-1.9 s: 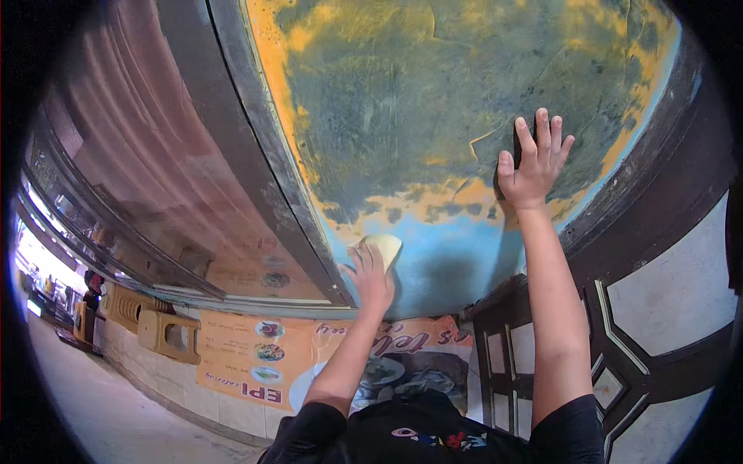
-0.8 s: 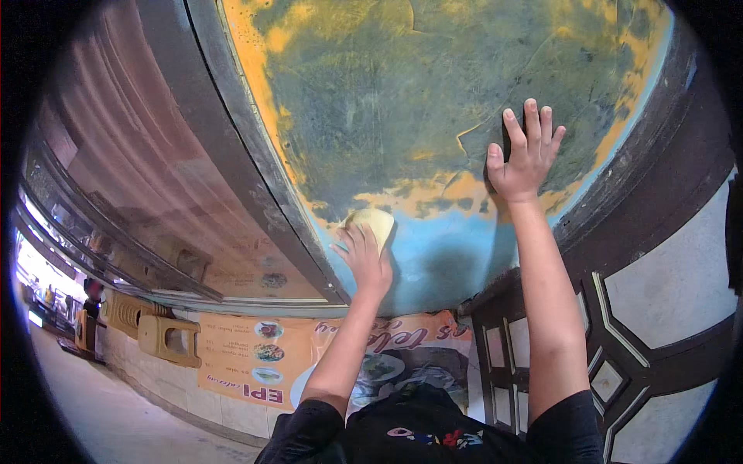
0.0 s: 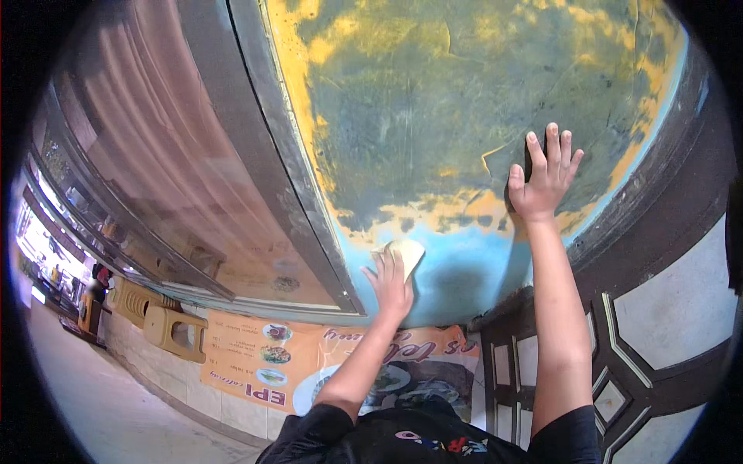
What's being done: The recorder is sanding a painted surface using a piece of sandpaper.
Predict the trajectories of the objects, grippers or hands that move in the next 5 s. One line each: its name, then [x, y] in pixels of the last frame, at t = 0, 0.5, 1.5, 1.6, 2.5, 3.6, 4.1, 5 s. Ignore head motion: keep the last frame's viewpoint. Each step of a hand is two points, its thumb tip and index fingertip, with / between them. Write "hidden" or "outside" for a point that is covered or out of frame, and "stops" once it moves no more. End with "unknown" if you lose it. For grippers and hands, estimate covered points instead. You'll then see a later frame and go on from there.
yellow sandpaper sheet: [404, 256] [402, 250] [391, 222] [400, 232] [398, 246] [393, 238] [389, 221] [397, 230]
left hand: [407, 277]/[394, 248] [407, 269]/[393, 242] [404, 247]/[386, 215] [402, 257]/[388, 224] [398, 269]/[385, 239] [407, 262]/[387, 236] [399, 244]/[382, 214] [400, 254]/[386, 225]

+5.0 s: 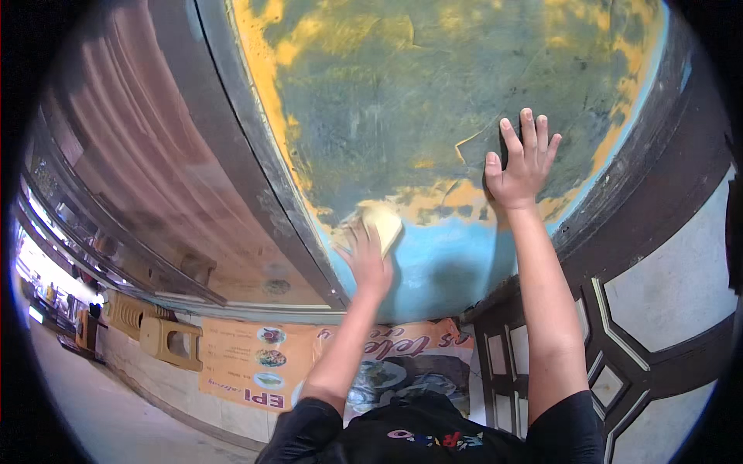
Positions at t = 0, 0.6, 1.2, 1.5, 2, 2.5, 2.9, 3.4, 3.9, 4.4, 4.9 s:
yellow sandpaper sheet: [378, 227] [411, 257] [403, 231] [402, 221] [398, 213] [461, 182] [627, 50] [612, 28] [628, 6] outside [634, 16]
left hand: [383, 251]/[367, 223] [407, 278]/[398, 250] [408, 251]/[393, 225] [399, 246]/[390, 216] [393, 253]/[406, 227] [431, 179]/[428, 164] [421, 57]/[415, 15] [379, 23]/outside stops
right hand: [491, 150]/[500, 118] [487, 150]/[494, 121] [482, 154]/[489, 124] [479, 153]/[485, 123] [484, 163]/[489, 130] [481, 209]/[481, 185] [629, 83]/[623, 77] [606, 62]/[609, 26] [615, 28]/outside [609, 13]/outside [608, 28]/[621, 5]

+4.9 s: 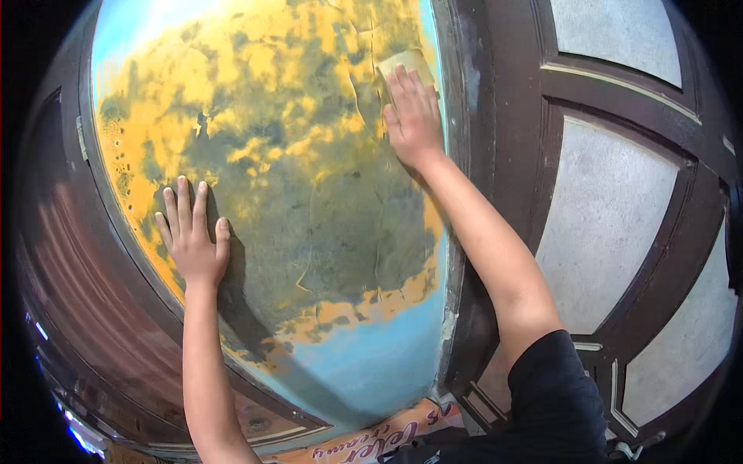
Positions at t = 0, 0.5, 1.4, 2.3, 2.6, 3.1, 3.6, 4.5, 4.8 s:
yellow sandpaper sheet: [405, 72] [406, 80] [415, 64] [419, 52] [407, 50] [383, 3] outside hidden hidden
right hand: [387, 106]/[390, 73] [387, 110]/[389, 78] [397, 93]/[400, 61] [387, 71]/[404, 42] [377, 75]/[389, 44] [358, 30]/outside [300, 6]/outside outside outside

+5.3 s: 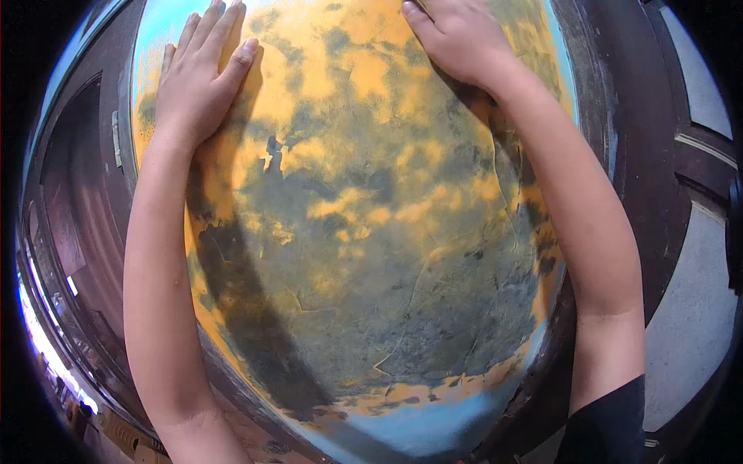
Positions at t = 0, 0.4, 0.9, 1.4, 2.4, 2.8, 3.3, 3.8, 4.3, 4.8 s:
yellow sandpaper sheet: hidden [403, 8] [394, 2] [371, 4] hidden hidden hidden hidden outside outside
left hand: [249, 47]/[239, 2] [246, 64]/[236, 18] [249, 63]/[239, 17] unknown
right hand: outside [403, 10]/outside [386, 1]/outside [358, 3]/outside outside outside outside outside outside outside

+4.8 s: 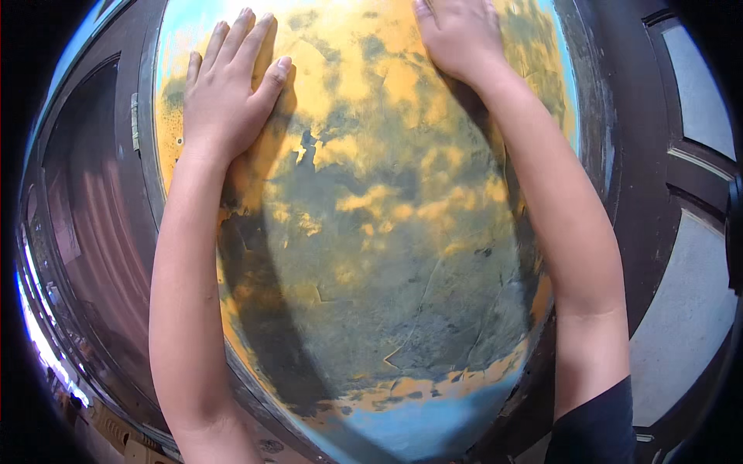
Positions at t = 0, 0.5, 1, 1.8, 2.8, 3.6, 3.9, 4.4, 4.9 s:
yellow sandpaper sheet: [404, 9] [360, 17] [375, 12] [397, 6] [383, 8] [359, 17] [367, 16] outside outside
right hand: [419, 7]/outside [383, 22]/outside [397, 4]/outside [394, 12]/outside [379, 19]/outside [371, 33]/outside [373, 43]/[351, 8] [419, 12]/outside [424, 14]/outside

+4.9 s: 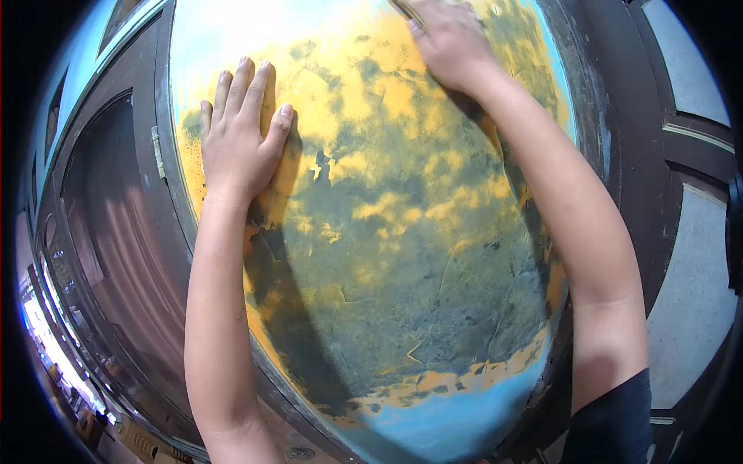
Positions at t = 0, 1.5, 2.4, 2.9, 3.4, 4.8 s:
yellow sandpaper sheet: [414, 9] [382, 32] [394, 29] [387, 27] [345, 43] [294, 63]
left hand: [279, 113]/[259, 71] [277, 116]/[258, 74] [279, 115]/[259, 73] [276, 116]/[258, 74] [274, 119]/[259, 74] [235, 128]/[216, 85]
right hand: [404, 31]/outside [395, 40]/[378, 9] [395, 29]/outside [377, 45]/[367, 11] [360, 51]/[342, 15] [295, 81]/[277, 48]

